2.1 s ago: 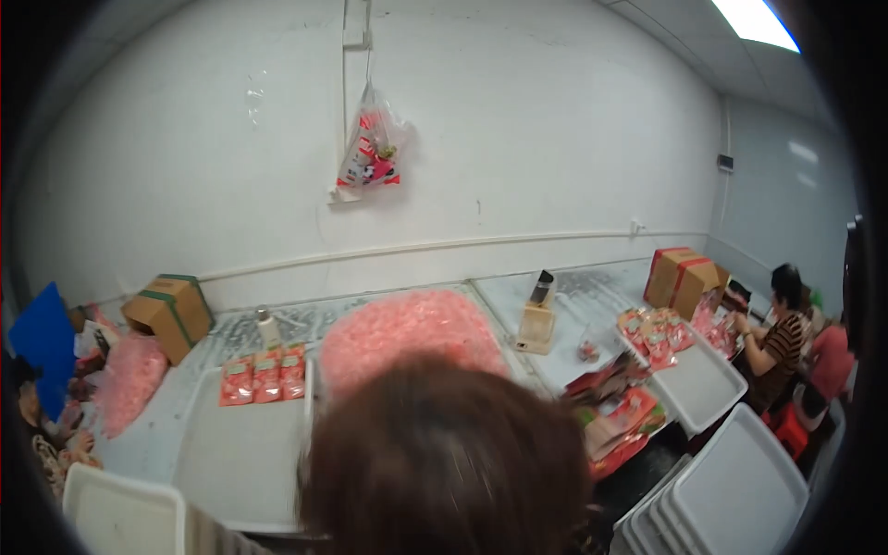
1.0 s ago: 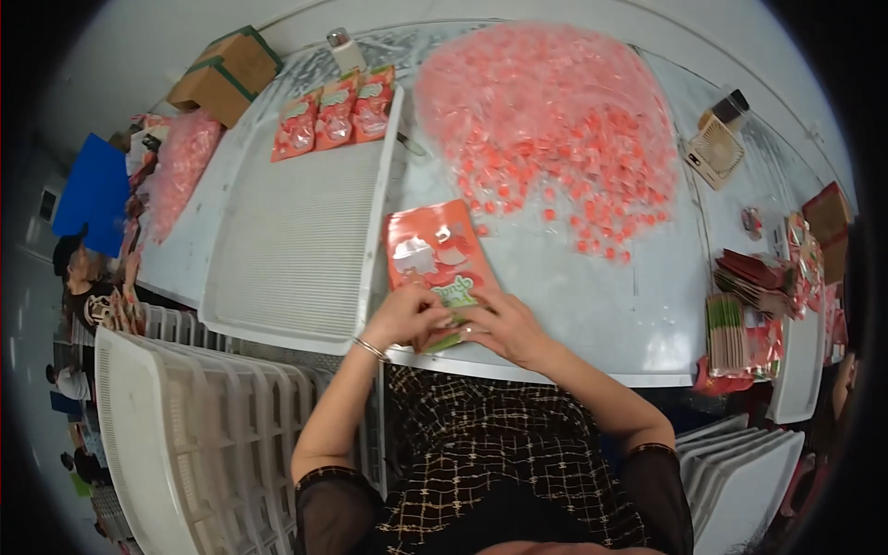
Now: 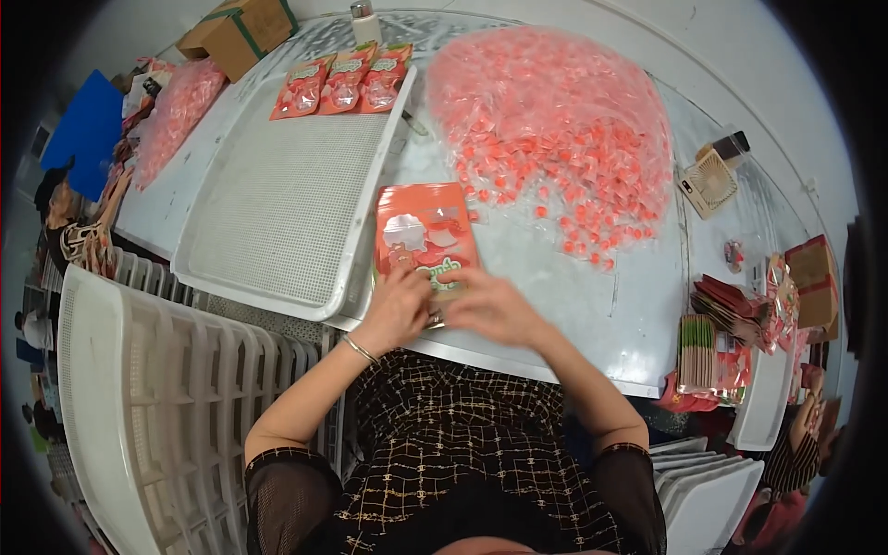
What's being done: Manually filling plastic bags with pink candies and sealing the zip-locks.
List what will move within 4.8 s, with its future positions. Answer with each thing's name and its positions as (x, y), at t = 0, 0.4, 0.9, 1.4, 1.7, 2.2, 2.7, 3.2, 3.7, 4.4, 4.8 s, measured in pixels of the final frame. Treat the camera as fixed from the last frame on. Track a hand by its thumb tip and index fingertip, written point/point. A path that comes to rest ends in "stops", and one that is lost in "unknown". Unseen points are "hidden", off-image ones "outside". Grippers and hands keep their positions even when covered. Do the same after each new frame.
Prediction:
left hand: (424, 302)/(426, 288) (442, 306)/(444, 277) (446, 328)/(451, 295) (437, 320)/(444, 289) (417, 319)/(428, 298) (405, 325)/(410, 303) (401, 330)/(404, 307) (333, 348)/(328, 337) (366, 335)/(372, 324) (417, 302)/(415, 298) (449, 262)/(445, 261)
right hand: (452, 307)/(449, 297) (432, 222)/(430, 218) (454, 62)/(460, 66) (593, 236)/(597, 240) (710, 243)/(708, 244) (712, 231)/(711, 232) (721, 234)/(720, 238) (751, 127)/(753, 132) (748, 158)/(751, 160) (734, 151)/(729, 145) (485, 270)/(475, 253)

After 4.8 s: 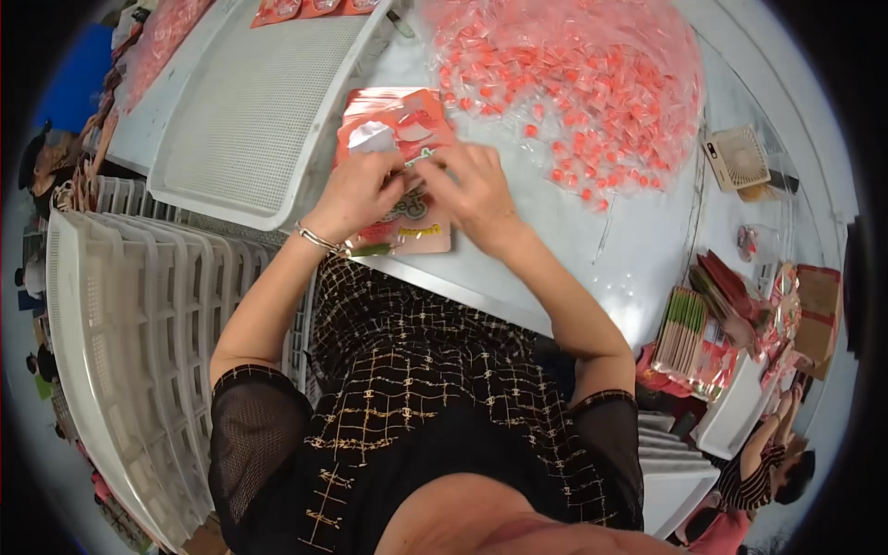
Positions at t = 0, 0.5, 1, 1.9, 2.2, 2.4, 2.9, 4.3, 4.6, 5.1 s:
red Peeled Fudge zip-lock pouch: (393, 142) (393, 129) (399, 151) (428, 175) (420, 167) (418, 163) (423, 138) (477, 111) (458, 112) (429, 154)
left hand: (401, 174)/(398, 172) (401, 160)/(400, 157) (430, 191)/(438, 176) (430, 172)/(401, 183) (417, 162)/(404, 180) (412, 152)/(420, 147) (439, 142)/(449, 135) (465, 146)/(476, 132) (490, 157)/(488, 151) (408, 133)/(413, 135)
right hand: (438, 187)/(424, 166) (427, 188)/(425, 174) (427, 224)/(434, 189) (663, 496)/(831, 326) (657, 476)/(834, 330) (640, 296)/(681, 269) (424, 223)/(431, 193) (525, 237)/(531, 218) (473, 210)/(467, 167) (569, 179)/(562, 157)

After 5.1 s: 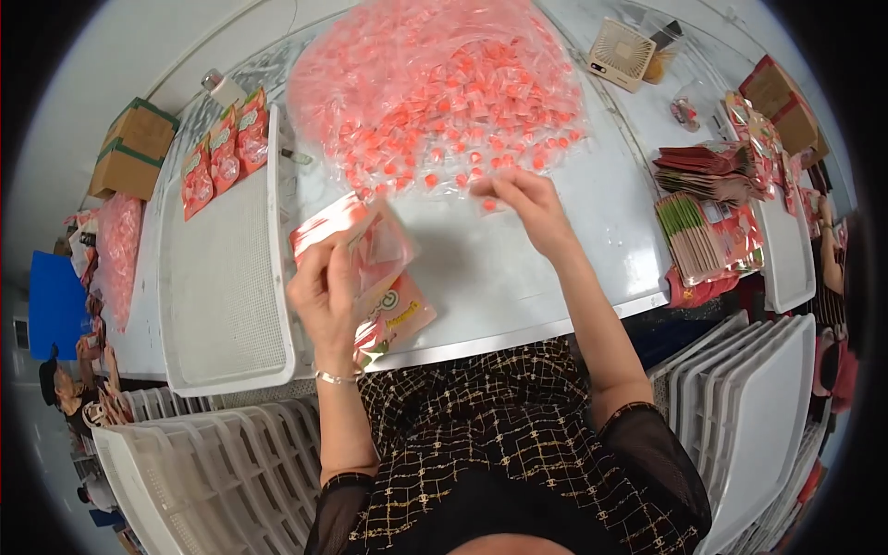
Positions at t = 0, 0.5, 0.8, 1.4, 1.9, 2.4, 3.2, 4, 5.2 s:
red Peeled Fudge zip-lock pouch: (372, 253) (369, 268) (360, 285) (370, 306) (371, 279) (380, 287) (346, 291) (371, 298) (348, 320)
small bunch of wrapped pink candies: (488, 198) (489, 239) (500, 252) (495, 258) (491, 263) (491, 263) (491, 263) (574, 240) (596, 238)
small bunch of wrapped pink candies: hidden hidden hidden hidden (524, 154) (538, 217) (555, 236) (610, 243) (610, 243)
left hand: (339, 247)/(346, 245) (333, 263)/(343, 270) (321, 278)/(333, 276) (332, 295)/(339, 298) (337, 275)/(340, 297) (342, 275)/(347, 300) (305, 288)/(312, 316) (321, 293)/(329, 323) (289, 320)/(302, 351)
right hand: (493, 195)/(478, 182) (487, 240)/(484, 218) (540, 205)/(530, 195) (498, 247)/(494, 222) (494, 181)/(498, 157) (550, 182)/(544, 172) (540, 239)/(542, 214) (517, 260)/(517, 232) (483, 175)/(490, 155)

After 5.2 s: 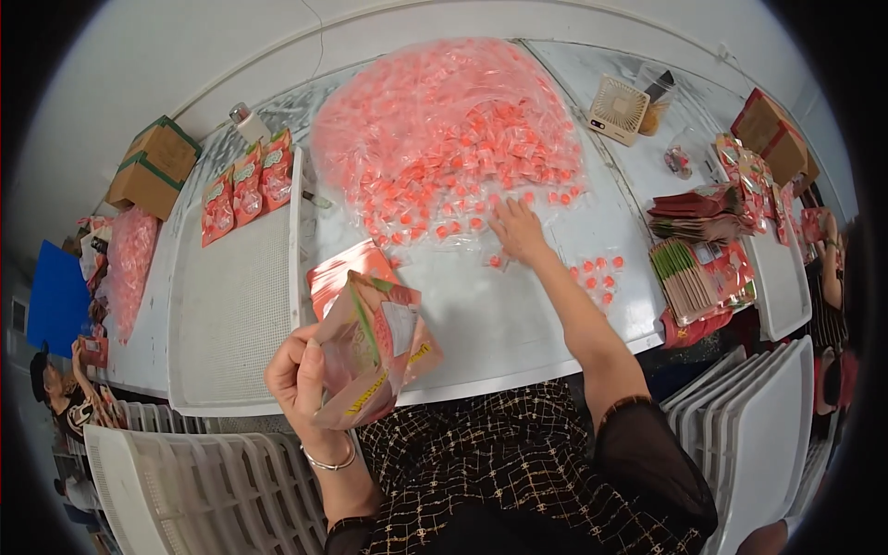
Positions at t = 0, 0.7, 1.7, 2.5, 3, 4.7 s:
red Peeled Fudge zip-lock pouch: (366, 347) (373, 338) (357, 321) (476, 257) (452, 293) (525, 263)
handful of wrapped pink candies: (502, 229) (483, 239) (487, 275) (549, 244) (508, 249) hidden
left hand: (311, 342)/(320, 373) (319, 332)/(321, 364) (294, 313)/(302, 348) (456, 233)/(453, 252) (492, 237)/(489, 257) (504, 229)/(497, 255)
right hand: (490, 224)/(497, 205) (475, 241)/(477, 225) (477, 282)/(469, 265) (552, 208)/(546, 214) (515, 227)/(518, 234) (596, 240)/(589, 227)

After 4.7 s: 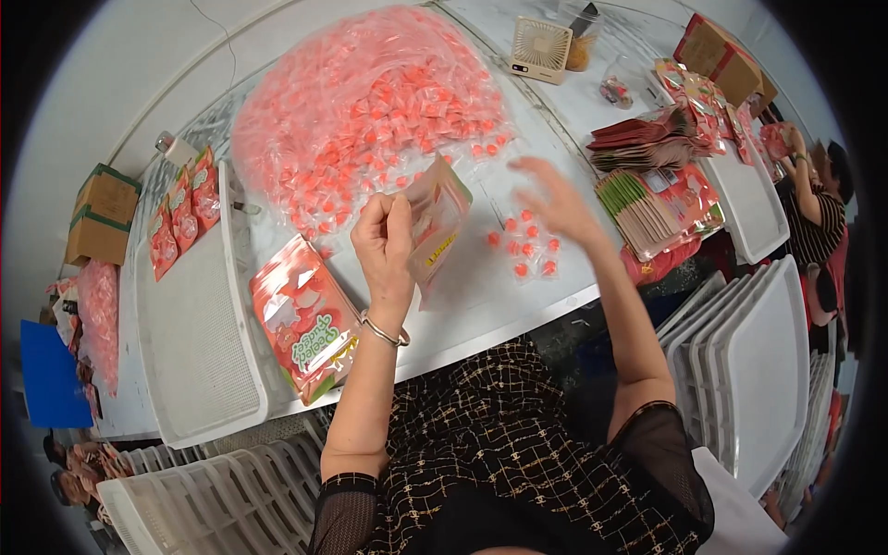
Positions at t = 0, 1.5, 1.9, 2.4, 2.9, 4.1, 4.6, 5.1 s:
red Peeled Fudge zip-lock pouch: (436, 229) (416, 262) (404, 260) (427, 256) (434, 212) (437, 255) (420, 259) (439, 219)
small bunch of wrapped pink candies: (524, 243) (476, 220) (469, 223) (461, 227) hidden hidden hidden hidden
small bunch of wrapped pink candies: (544, 250) (544, 250) (544, 250) (544, 250) (544, 250) (431, 219) hidden hidden
left hand: (405, 199)/(404, 227) (442, 210)/(439, 227) (445, 209)/(441, 225) (437, 205)/(438, 227) (402, 202)/(404, 226) (413, 206)/(416, 230) (427, 204)/(431, 228) (411, 206)/(412, 233)
right hand: (522, 188)/(514, 175) (455, 204)/(469, 201) (450, 210)/(459, 208) (448, 166)/(451, 176) (464, 227)/(461, 212) (422, 213)/(423, 207) (428, 185)/(415, 161) (447, 292)/(429, 241)

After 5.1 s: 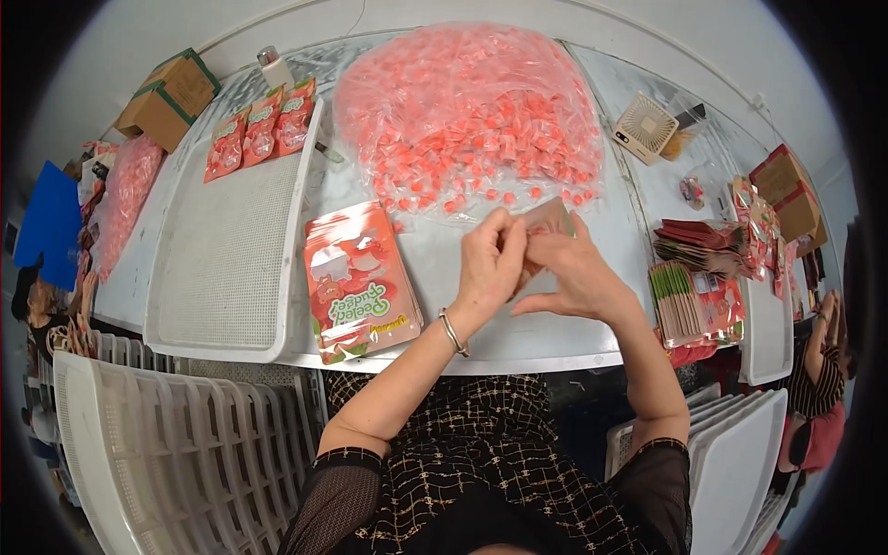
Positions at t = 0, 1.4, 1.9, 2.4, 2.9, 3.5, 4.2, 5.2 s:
red Peeled Fudge zip-lock pouch: (538, 243) (500, 274) (452, 260) (432, 255) (391, 240) (259, 129) (220, 146) (239, 143)
left hand: (520, 221)/(509, 244) (504, 239)/(510, 222) (480, 236)/(482, 221) (457, 215)/(463, 206) (424, 198)/(434, 193) (286, 203)/(300, 194) (245, 168)/(227, 170) (358, 344)/(363, 338)
right hand: (518, 309)/(520, 257) (555, 242)/(558, 219) (506, 232)/(508, 222) (482, 229)/(480, 217) (489, 200)/(487, 194) (364, 69)/(359, 75) (493, 181)/(490, 188) (507, 228)/(515, 203)

